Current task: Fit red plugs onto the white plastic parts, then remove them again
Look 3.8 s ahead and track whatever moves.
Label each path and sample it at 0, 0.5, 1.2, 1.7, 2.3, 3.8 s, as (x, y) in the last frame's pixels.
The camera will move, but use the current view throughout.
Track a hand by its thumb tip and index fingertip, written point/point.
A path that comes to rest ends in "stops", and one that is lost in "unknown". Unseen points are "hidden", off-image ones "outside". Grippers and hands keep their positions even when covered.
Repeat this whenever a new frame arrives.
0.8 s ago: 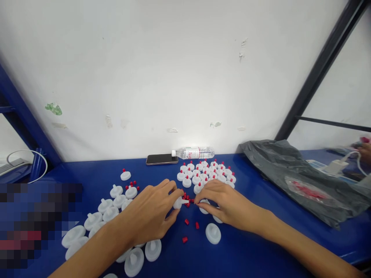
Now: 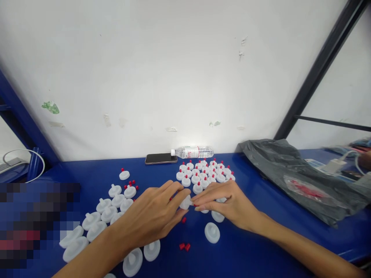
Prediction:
white plastic disc with stem: (185, 202) (196, 215) (172, 182) (163, 188) hidden hidden
small red plug: (193, 204) (202, 227) (174, 179) hidden hidden hidden
left hand: (184, 208)/(188, 197) (186, 210)/(197, 206) (172, 186)/(173, 178) (162, 190)/(169, 176) (171, 188)/(173, 189) (187, 204)/(191, 195)
right hand: (197, 210)/(194, 209) (203, 242)/(183, 205) (203, 188)/(197, 185) (196, 208)/(190, 204) (197, 207)/(189, 209) (197, 214)/(198, 195)

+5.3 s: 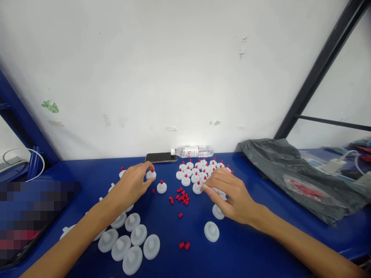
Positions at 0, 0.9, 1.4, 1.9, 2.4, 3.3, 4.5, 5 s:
white plastic disc with stem: hidden (208, 203) (196, 203) (197, 203) (192, 210) (197, 199) (199, 204) (199, 204)
white plastic disc with stem: (219, 212) (219, 212) hidden hidden hidden hidden (227, 206) (205, 194)
small red plug: (154, 192) (153, 183) (188, 195) (189, 206) (194, 224) (197, 207) (200, 198) (200, 198)
left hand: (155, 174)/(154, 173) (152, 184)/(153, 187) (184, 196)/(188, 199) (191, 208)/(192, 209) (197, 232)/(204, 202) (196, 212)/(196, 185) (166, 195)/(168, 199) (174, 190)/(183, 190)
right hand: (207, 189)/(203, 193) (210, 203)/(210, 203) (192, 217)/(193, 204) (193, 219)/(193, 202) (200, 219)/(194, 219) (200, 204)/(196, 203) (228, 206)/(229, 206) (203, 201)/(200, 192)

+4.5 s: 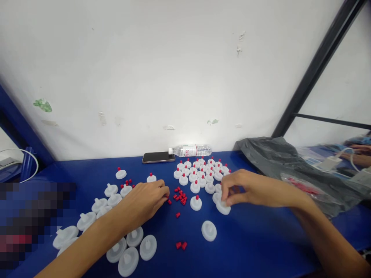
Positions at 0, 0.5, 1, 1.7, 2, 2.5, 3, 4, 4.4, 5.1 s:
white plastic disc with stem: (223, 205) (201, 194) (198, 206) (198, 203) (196, 199) (189, 217) (181, 194) (145, 186) hidden hidden
white plastic disc with stem: (217, 198) (217, 198) (217, 198) (217, 198) (217, 198) (217, 198) (217, 198) (217, 198) (217, 198) (204, 198)
small red plug: hidden (176, 190) (190, 205) (188, 203) (189, 212) (191, 231) (182, 201) hidden hidden hidden
small red plug: (170, 202) (170, 202) (170, 202) (170, 202) (170, 202) (170, 202) (170, 202) (170, 202) (170, 202) (175, 196)
left hand: (163, 196)/(165, 199) (170, 190)/(180, 190) (188, 204)/(196, 206) (188, 203)/(196, 204) (189, 202)/(194, 206) (194, 244)/(206, 219) (187, 204)/(191, 185) (153, 178)/(151, 185) (155, 176)/(154, 180) (165, 202)/(167, 207)
right hand: (224, 205)/(225, 206) (199, 201)/(196, 192) (191, 222)/(198, 201) (193, 217)/(197, 199) (196, 209)/(193, 194) (197, 224)/(192, 220) (197, 212)/(191, 205) (203, 192)/(195, 190) (210, 175)/(215, 182) (205, 201)/(204, 198)

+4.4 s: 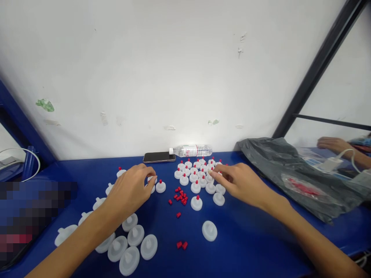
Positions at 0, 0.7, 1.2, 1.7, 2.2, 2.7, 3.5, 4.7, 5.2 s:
white plastic disc with stem: (219, 198) (206, 197) (203, 186) (197, 204) (196, 197) (192, 215) (210, 189) hidden hidden
white plastic disc with stem: (210, 231) (210, 231) (210, 231) (210, 231) (210, 231) (210, 231) (210, 231) (205, 223) (204, 228)
small red plug: (170, 202) (176, 195) (181, 190) (190, 201) (192, 214) (194, 230) (209, 184) hidden hidden
small red plug: (179, 215) (179, 215) (179, 215) (179, 215) (179, 215) (179, 215) (179, 215) (191, 202) (198, 220)
left hand: (156, 176)/(155, 179) (166, 201)/(168, 206) (176, 189)/(183, 191) (189, 201)/(196, 204) (192, 203)/(195, 206) (197, 243)/(205, 220) (181, 200)/(180, 205) (192, 202)/(191, 205) (199, 220)/(203, 224)
right hand: (211, 175)/(216, 182) (206, 201)/(205, 198) (202, 191)/(200, 187) (195, 215)/(198, 197) (198, 210)/(195, 196) (198, 225)/(192, 218) (208, 188)/(209, 187) (201, 236)/(199, 210) (197, 238)/(201, 207)

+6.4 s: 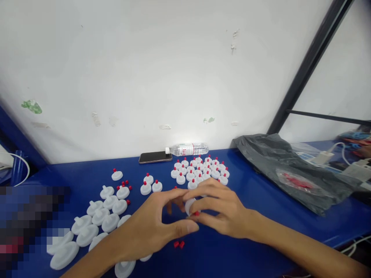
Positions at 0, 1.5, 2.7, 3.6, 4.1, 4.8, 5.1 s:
white plastic disc with stem: (191, 207) hidden (207, 210) stops
white plastic disc with stem: (146, 256) (145, 247) (188, 204) (186, 222) (200, 190) (222, 200) (222, 200)
white plastic disc with stem: hidden hidden (142, 233) (142, 233) (142, 233) (160, 217) (161, 215)
small red plug: (196, 214) hidden (210, 205) (210, 205) (210, 205) (210, 205) hidden
small red plug: (176, 244) (149, 246) (180, 199) (186, 237) (201, 194) (224, 195) (224, 195)
left hand: (198, 228)/(195, 208) (151, 264)/(151, 254) (184, 201)/(184, 199) (187, 250)/(190, 239) (179, 200)/(178, 202) (166, 214)/(165, 218) (170, 224)/(168, 212)
right hand: (194, 221)/(189, 220) (187, 244)/(184, 230) (188, 215)/(186, 201) (191, 225)/(183, 214) (198, 200)/(195, 185) (212, 186)/(216, 187) (195, 242)/(191, 224)

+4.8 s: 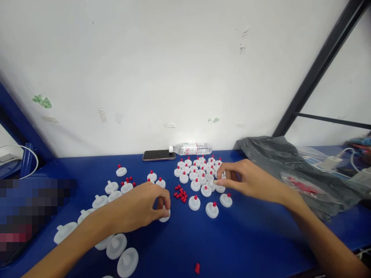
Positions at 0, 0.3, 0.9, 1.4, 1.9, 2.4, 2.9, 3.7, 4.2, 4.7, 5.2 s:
white plastic disc with stem: (164, 214) (166, 212) (168, 198) (177, 203) (179, 205) (181, 204) (198, 225) hidden hidden hidden hidden
small red plug: (198, 268) (198, 268) (193, 231) (191, 206) (192, 206) (190, 204) (202, 234) hidden hidden hidden hidden
left hand: (169, 212)/(168, 215) (173, 221)/(171, 209) (171, 201)/(170, 199) (176, 206)/(177, 201) (181, 208)/(179, 201) (185, 204)/(183, 198) (198, 228)/(203, 206) (166, 179)/(172, 169) (163, 182)/(166, 184) (166, 195)/(172, 195) (167, 198)/(172, 202)
right hand: (216, 186)/(220, 187) (199, 241)/(194, 222) (190, 237)/(185, 234) (192, 213)/(190, 210) (193, 209)/(191, 208) (189, 210)/(189, 206) (200, 249)/(180, 194) (217, 157)/(212, 162) (220, 160)/(227, 171) (215, 167)/(220, 178) (219, 174)/(222, 183)

